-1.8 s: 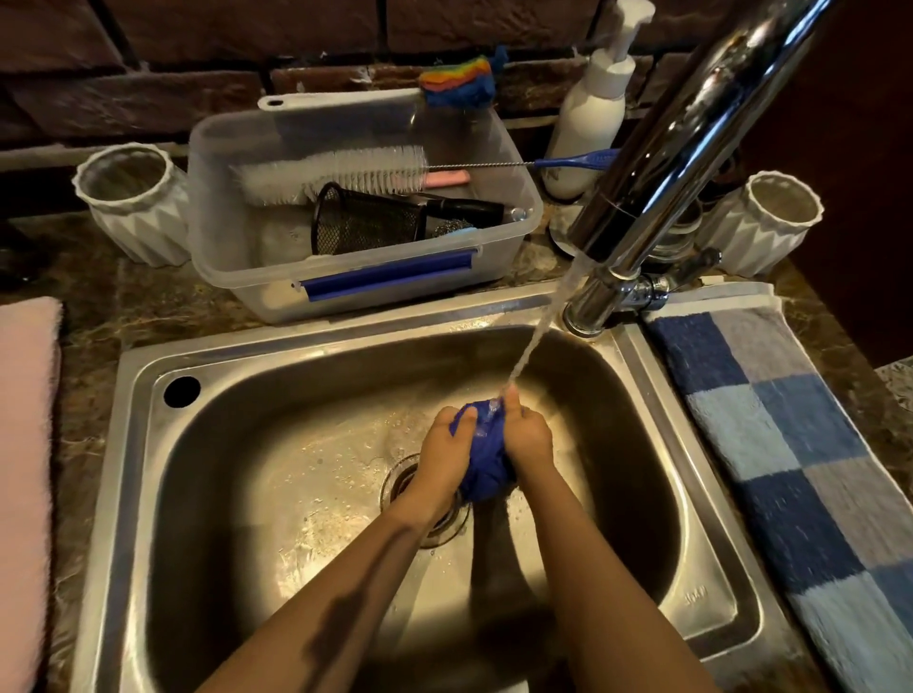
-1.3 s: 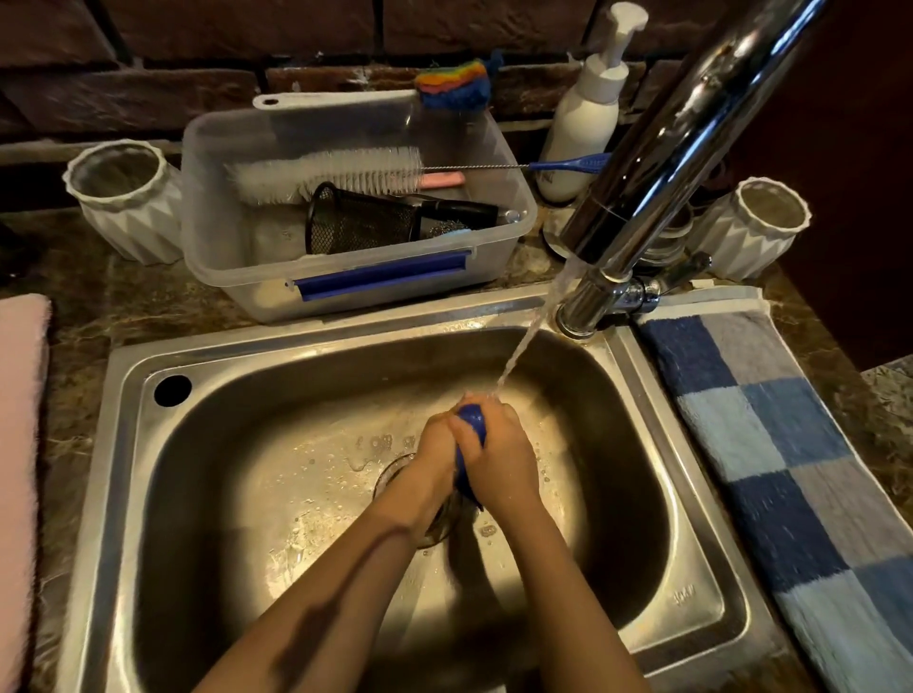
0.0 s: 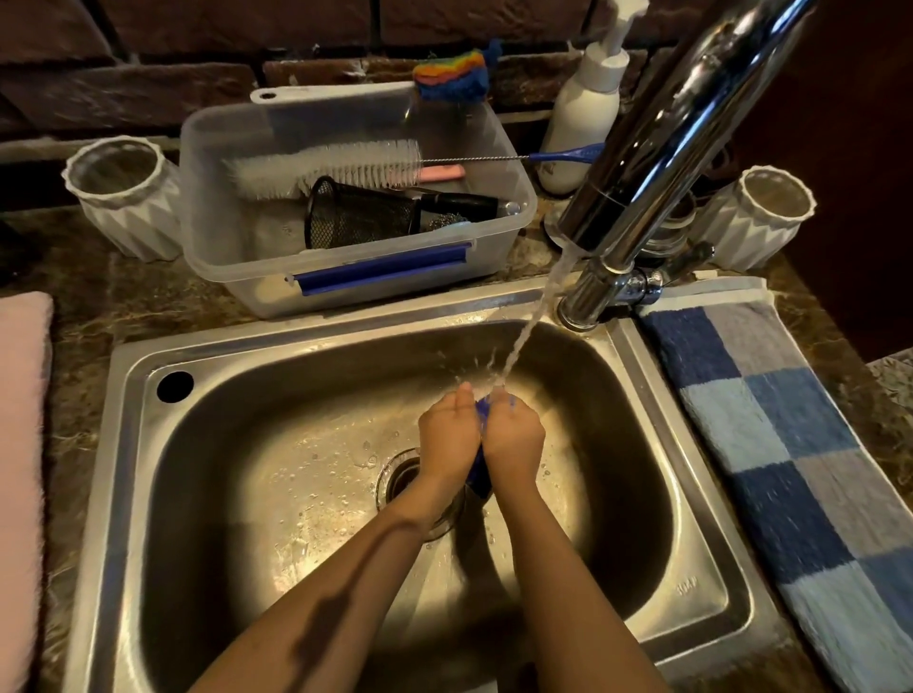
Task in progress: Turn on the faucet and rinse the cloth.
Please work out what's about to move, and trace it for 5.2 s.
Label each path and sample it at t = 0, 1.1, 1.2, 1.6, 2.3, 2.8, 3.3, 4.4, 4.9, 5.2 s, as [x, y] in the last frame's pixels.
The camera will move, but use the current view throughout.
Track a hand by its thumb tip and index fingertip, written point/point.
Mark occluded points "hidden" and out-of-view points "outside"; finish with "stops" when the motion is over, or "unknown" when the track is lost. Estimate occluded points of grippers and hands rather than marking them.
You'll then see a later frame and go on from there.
blue cloth: [481, 440] [488, 428] [490, 426] [499, 431] [492, 418] [490, 419] [492, 419] [484, 432] [468, 444] [457, 458]
left hand: [462, 379]/[483, 408] [468, 398]/[471, 387] [464, 390]/[467, 384] [507, 406]/[498, 400] [496, 390]/[501, 388] [497, 390]/[496, 388] [501, 389]/[497, 386] [487, 399]/[492, 396] [473, 407]/[494, 421] [461, 413]/[486, 430]
right hand: [503, 384]/[480, 407] [546, 410]/[521, 386] [549, 406]/[527, 379] [542, 381]/[544, 352] [681, 227]/[670, 269] [684, 230]/[659, 277] [685, 231]/[661, 276] [684, 234]/[654, 261] [679, 232]/[664, 277] [532, 366]/[514, 393]

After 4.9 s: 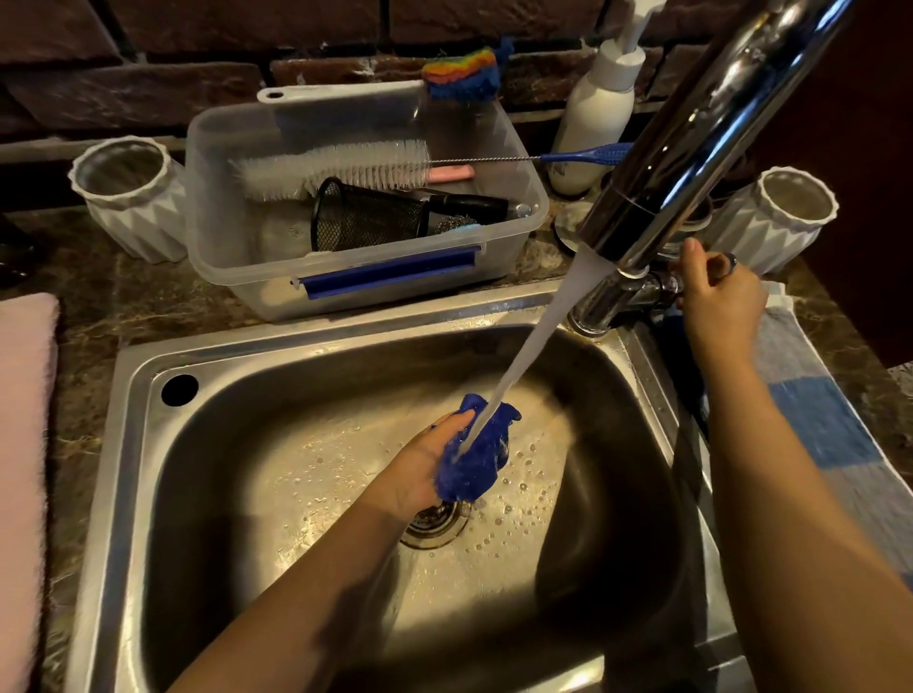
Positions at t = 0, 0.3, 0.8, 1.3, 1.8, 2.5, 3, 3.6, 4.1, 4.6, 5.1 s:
blue cloth: [475, 450] [464, 465] [445, 476] [449, 485] [456, 478] [455, 464] [446, 454] [453, 432] [466, 466] [447, 478] [440, 466]
left hand: [480, 413]/[502, 427] [468, 418]/[493, 436] [450, 432]/[468, 442] [448, 409]/[465, 429] [442, 429]/[461, 442] [435, 420]/[448, 425] [440, 422]/[464, 439] [449, 419]/[439, 399] [453, 424]/[468, 437] [462, 435]/[478, 456] [434, 403]/[438, 421]
right hand: [696, 236]/[680, 282] [542, 372]/[522, 399] [438, 422]/[445, 440] [452, 434]/[445, 434] [482, 403]/[470, 428] [475, 439]/[462, 416] [451, 417]/[449, 436] [453, 451]/[468, 416] [488, 410]/[477, 423] [454, 406]/[455, 436] [442, 451]/[434, 423]

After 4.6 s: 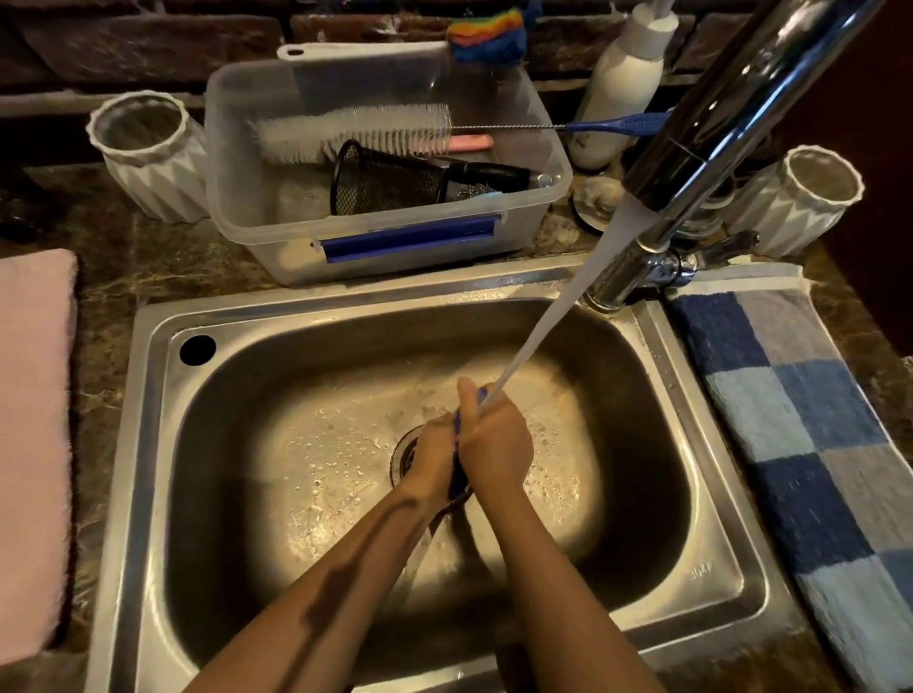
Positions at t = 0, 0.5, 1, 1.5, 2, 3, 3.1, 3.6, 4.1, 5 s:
blue cloth: [458, 446] [451, 434] [471, 439] [458, 417] [476, 435] [461, 433] [455, 436] [460, 420] [479, 446] [472, 428]
left hand: [473, 406]/[489, 425] [447, 373]/[450, 391] [462, 391]/[482, 406] [448, 388]/[474, 403] [459, 388]/[481, 397] [442, 389]/[464, 406] [445, 376]/[481, 413] [468, 374]/[478, 390] [474, 399]/[490, 417] [470, 383]/[490, 396]
right hand: [467, 376]/[466, 406] [454, 419]/[446, 391] [485, 376]/[474, 407] [432, 410]/[454, 381] [483, 388]/[470, 400] [476, 433]/[466, 409] [439, 434]/[455, 423] [461, 422]/[476, 382] [504, 373]/[484, 402] [499, 360]/[493, 372]

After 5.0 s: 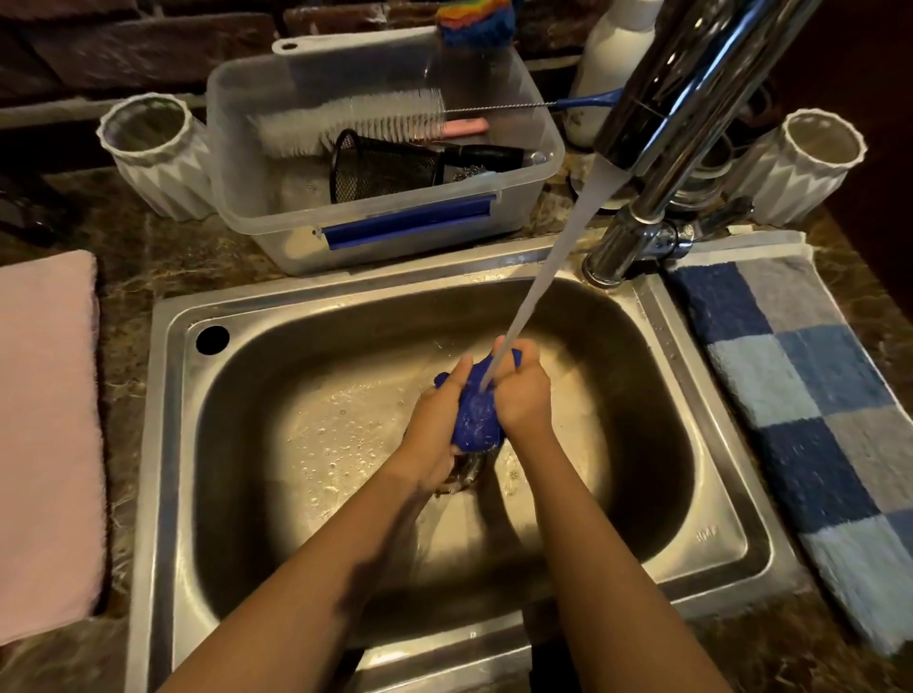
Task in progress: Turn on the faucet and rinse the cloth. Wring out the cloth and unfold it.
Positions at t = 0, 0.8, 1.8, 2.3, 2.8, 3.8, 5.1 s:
blue cloth: [478, 406] [486, 399] [476, 397] [486, 401] [462, 384] [460, 416] [447, 427]
left hand: [473, 362]/[493, 374] [478, 360]/[491, 371] [489, 364]/[492, 376] [485, 359]/[488, 375] [461, 350]/[486, 360] [432, 368]/[447, 405] [422, 378]/[444, 407]
right hand: [502, 339]/[496, 351] [506, 344]/[489, 371] [699, 211]/[699, 218] [707, 205]/[697, 227] [434, 393]/[457, 345] [476, 379]/[473, 388] [465, 378]/[455, 419]

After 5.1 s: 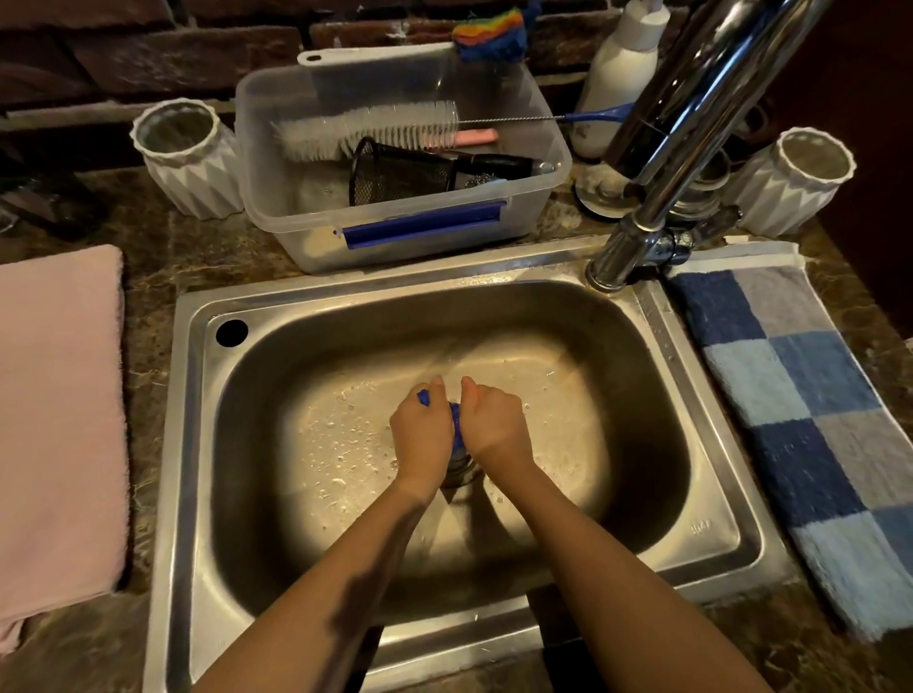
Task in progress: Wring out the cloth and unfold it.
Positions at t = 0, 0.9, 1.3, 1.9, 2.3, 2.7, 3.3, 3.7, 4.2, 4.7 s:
blue cloth: [454, 421] [443, 422] [442, 422] [450, 418] [452, 420] [446, 436] [433, 484] [441, 603] outside outside
left hand: [431, 373]/[451, 402] [427, 403]/[438, 414] [429, 380]/[449, 411] [436, 361]/[442, 395] [432, 360]/[446, 384] [425, 378]/[438, 414] [381, 411]/[427, 388] [364, 630]/[362, 593] outside outside
right hand: [472, 374]/[462, 414] [442, 423]/[442, 380] [431, 395]/[449, 397] [465, 394]/[462, 427] [467, 403]/[459, 425] [468, 416]/[455, 446] [457, 521]/[446, 485] [573, 548]/[534, 521] outside outside

